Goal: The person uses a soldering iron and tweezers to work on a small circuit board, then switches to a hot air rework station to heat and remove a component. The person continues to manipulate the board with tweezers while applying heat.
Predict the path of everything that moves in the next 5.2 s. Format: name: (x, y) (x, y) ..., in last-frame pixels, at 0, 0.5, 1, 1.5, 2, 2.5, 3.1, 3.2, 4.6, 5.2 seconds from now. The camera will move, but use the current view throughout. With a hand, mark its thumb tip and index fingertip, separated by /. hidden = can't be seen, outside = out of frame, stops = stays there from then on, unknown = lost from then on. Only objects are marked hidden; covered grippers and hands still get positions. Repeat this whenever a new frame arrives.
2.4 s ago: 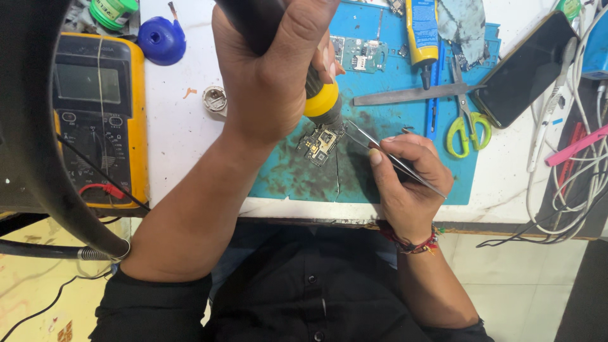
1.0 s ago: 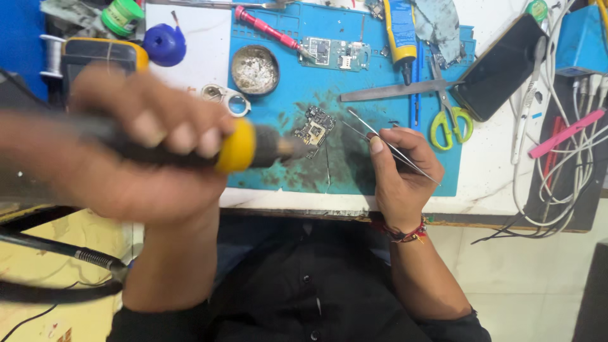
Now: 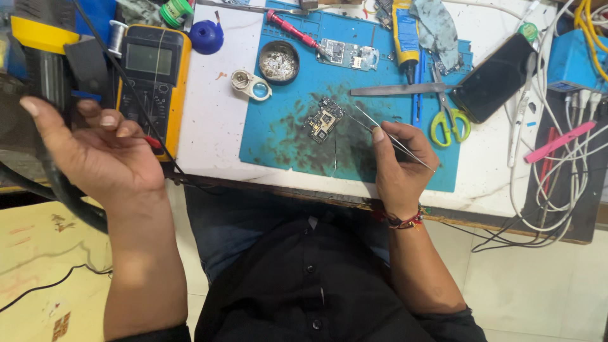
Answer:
black and yellow hot air gun: (46, 62) (83, 81) stops
metal tweezers: (392, 139) (393, 141) (395, 140) (389, 153) (390, 157) (390, 158) (387, 159) (387, 158) (387, 150) (378, 166)
small black and gold circuit board: (323, 121) (323, 121) (334, 128) (328, 124) (326, 132) stops
left hand: (28, 123)/(89, 125) (273, 153)/(255, 134) (309, 128)/(332, 101) (304, 125)/(308, 101) (313, 137)/(316, 122) (313, 142)/(316, 123) (312, 143)/(316, 126) (312, 144)/(316, 126) (323, 134)/(321, 97) (323, 137)/(320, 97)
right hand: (379, 132)/(385, 126) (379, 134)/(386, 128) (383, 134)/(388, 130) (375, 146)/(382, 137) (373, 150)/(379, 144) stops

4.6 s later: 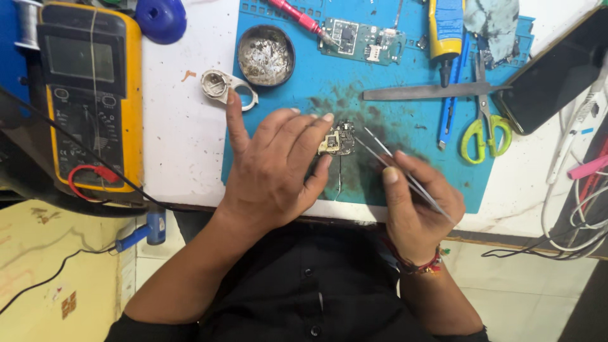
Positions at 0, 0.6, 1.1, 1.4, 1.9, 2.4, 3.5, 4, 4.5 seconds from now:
metal tweezers: (407, 177) (393, 197) (392, 196) (392, 195) (400, 187) (399, 186) (408, 197) (376, 141) (393, 153)
left hand: (329, 156)/(327, 114) (328, 158)/(327, 111) (327, 157)/(328, 116) (327, 158)/(326, 121) (334, 161)/(314, 127) (228, 228)/(186, 191) (148, 240)/(106, 206) (100, 255)/(27, 242) (16, 153)/(16, 152)
right hand: (391, 169)/(399, 155) (377, 181)/(388, 174) (376, 181)/(387, 175) (377, 180)/(387, 175) (383, 175)/(396, 166) (383, 175)/(397, 166) (391, 182)/(401, 173) (302, 172)/(363, 126) (330, 175)/(374, 139)

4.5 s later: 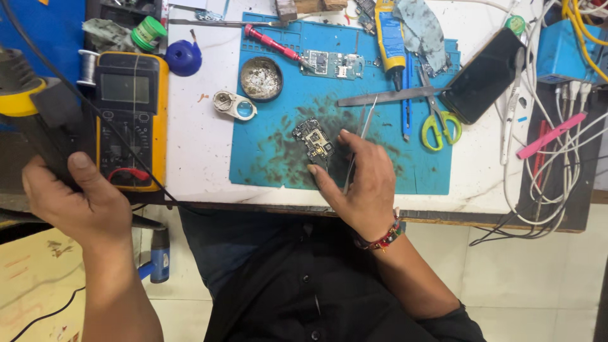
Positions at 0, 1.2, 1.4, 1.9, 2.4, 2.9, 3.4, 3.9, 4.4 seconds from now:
black and yellow hot air gun: (40, 123) (272, 194) (249, 196) (190, 108) (204, 52) (202, 56) stops
metal tweezers: (360, 143) (282, 183) (307, 197) (358, 131) (370, 159) (360, 162) stops
left hand: (80, 156)/(73, 163) (257, 266)/(227, 200) (208, 246)/(193, 194) (217, 82)/(212, 95) (226, 24)/(230, 53) (232, 30)/(240, 57) (234, 30)/(243, 51) (236, 36)/(234, 61) (237, 35)/(236, 62)
right hand: (316, 168)/(343, 131) (270, 207)/(264, 191) (280, 222)/(280, 215) (328, 154)/(341, 128) (354, 153)/(360, 133) (347, 156)/(349, 144) (346, 156)/(347, 143) stops

